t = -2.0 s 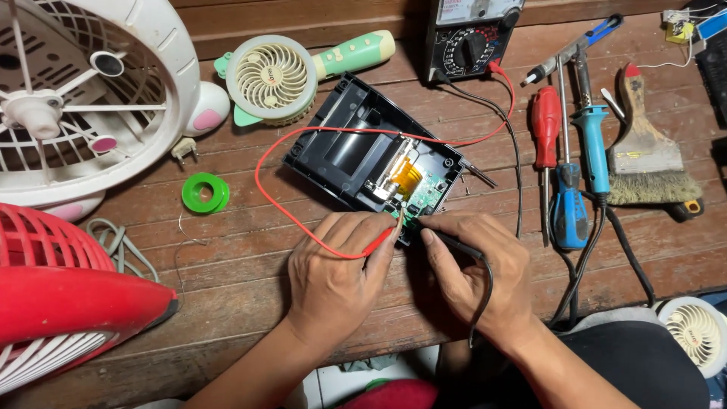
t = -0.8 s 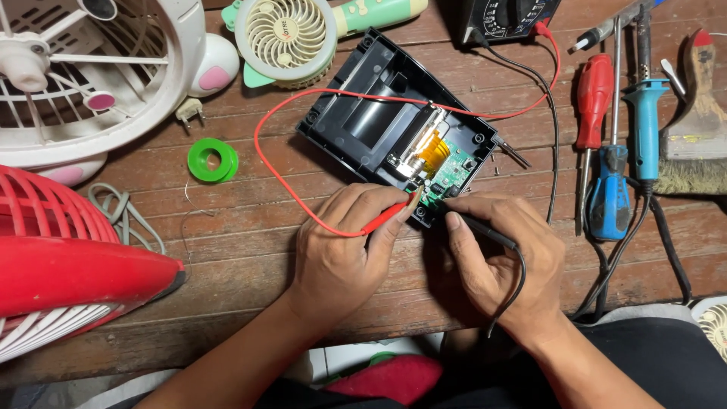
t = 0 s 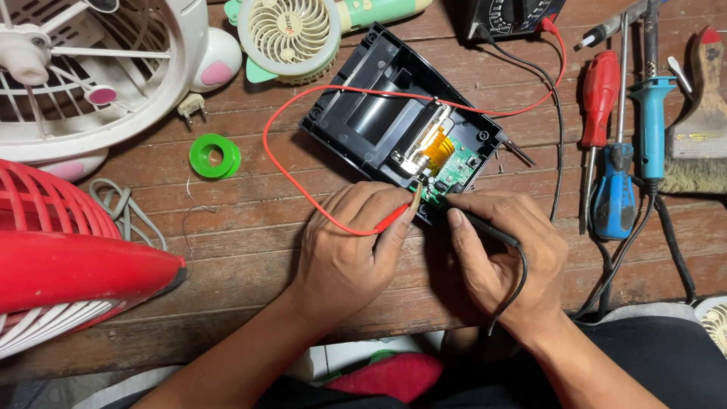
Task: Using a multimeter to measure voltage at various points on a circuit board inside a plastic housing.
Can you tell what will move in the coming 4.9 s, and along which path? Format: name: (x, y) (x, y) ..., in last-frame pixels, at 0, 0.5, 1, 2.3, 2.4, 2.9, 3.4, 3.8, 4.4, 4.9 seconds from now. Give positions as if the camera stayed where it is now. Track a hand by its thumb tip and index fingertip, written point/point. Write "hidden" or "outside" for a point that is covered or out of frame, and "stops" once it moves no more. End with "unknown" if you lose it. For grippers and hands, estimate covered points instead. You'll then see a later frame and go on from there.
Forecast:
black plastic printer housing with circuit board: (400, 120) (400, 120) (400, 120) (373, 126) (372, 127) (396, 126) stops
red multimeter probe: (393, 217) (394, 217) (395, 223) (332, 188) (329, 187) (347, 176) (357, 202) (356, 210) (363, 202) (363, 200)
black multimeter probe: (479, 223) (481, 223) (541, 194) (509, 171) (508, 174) (504, 192) (502, 200) (469, 213) (470, 209) (462, 223)
left hand: (411, 208)/(410, 199) (411, 209)/(412, 199) (414, 213)/(416, 203) (349, 179)/(356, 179) (346, 178)/(357, 179) (369, 171)/(379, 171) (381, 195)/(377, 187) (372, 208)/(374, 205) (375, 202)/(373, 201) (376, 201)/(370, 198)
right hand: (456, 211)/(450, 202) (460, 212)/(453, 203) (517, 184)/(513, 176) (485, 164)/(475, 160) (485, 169)/(477, 165) (481, 188)/(481, 187) (476, 194)/(472, 181) (445, 207)/(441, 197) (446, 208)/(445, 202) (436, 218)/(435, 213)

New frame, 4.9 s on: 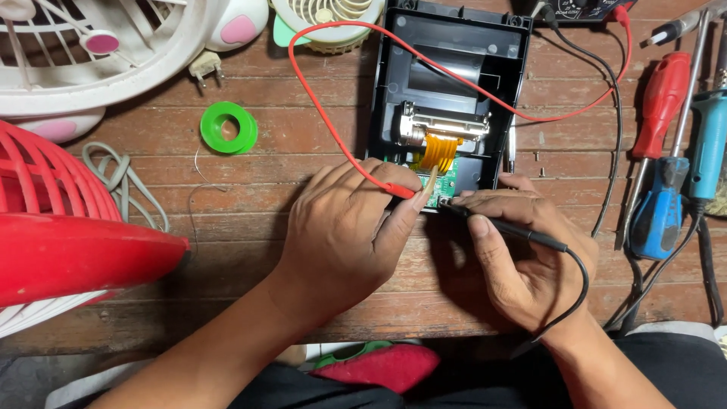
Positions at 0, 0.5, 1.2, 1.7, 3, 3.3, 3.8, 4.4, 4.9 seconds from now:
red multimeter probe: (402, 192) (404, 193) (405, 193) (405, 191) (399, 193) (401, 191) (403, 188) (395, 179) (377, 165)
black multimeter probe: (509, 227) (497, 233) (497, 232) (494, 230) (495, 230) (497, 228) (495, 226) (516, 218) (555, 207)
left hand: (417, 195)/(409, 189) (421, 195)/(412, 193) (419, 198)/(414, 189) (420, 196)/(413, 189) (418, 196)/(408, 196) (420, 195)/(408, 193) (419, 191)/(406, 193) (414, 184)/(402, 186) (396, 170)/(395, 170)
right hand: (480, 219)/(477, 213) (467, 221)/(460, 220) (466, 219)/(460, 218) (464, 218)/(457, 218) (461, 222)/(458, 218) (461, 219)/(460, 217) (462, 215)/(459, 215) (489, 207)/(483, 200) (501, 200)/(510, 179)

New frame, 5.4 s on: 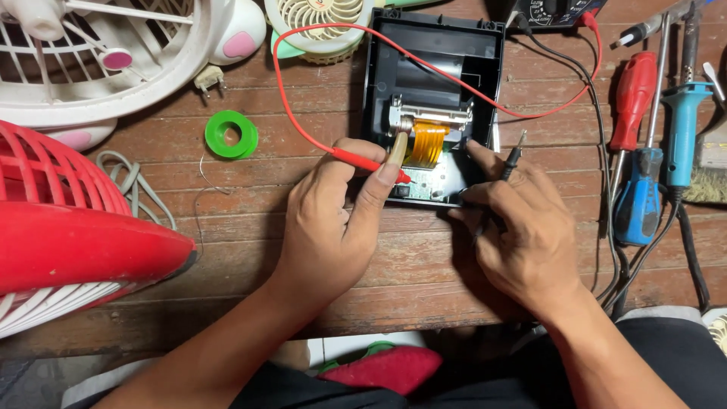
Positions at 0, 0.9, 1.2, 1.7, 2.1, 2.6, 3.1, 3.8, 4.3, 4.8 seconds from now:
red multimeter probe: (367, 164) (376, 181) (385, 185) (391, 189) (390, 187) (390, 184) (394, 187) stops
black multimeter probe: (502, 182) (504, 177) (516, 185) (539, 206) (499, 205) (493, 202) stops
left hand: (385, 172)/(381, 163) (399, 182)/(396, 176) (406, 185)/(407, 179) (411, 188)/(407, 181) (408, 183)/(405, 178) (407, 182)/(402, 179) (411, 185)/(409, 179) stops
right hand: (459, 203)/(467, 200) (451, 200)/(470, 202) (474, 204)/(478, 169) (517, 192)/(496, 172) (465, 193)/(470, 182) (459, 191)/(462, 184) stops

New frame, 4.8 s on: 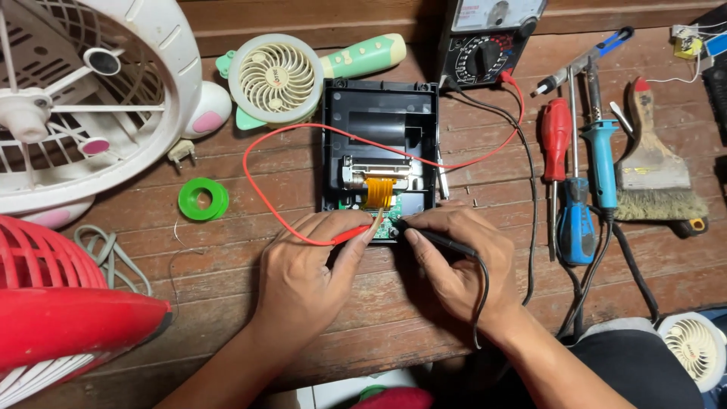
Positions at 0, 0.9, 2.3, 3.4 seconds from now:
red multimeter probe: (352, 234) (348, 234) (335, 222) (337, 223)
black multimeter probe: (441, 241) (441, 242) (439, 242) (424, 236)
left hand: (366, 232)/(368, 223) (368, 233)/(367, 224) (352, 221)/(348, 216) (350, 218)/(345, 218)
right hand: (411, 232)/(412, 226) (411, 233)/(413, 226) (412, 233)/(412, 223) (395, 228)/(391, 220)

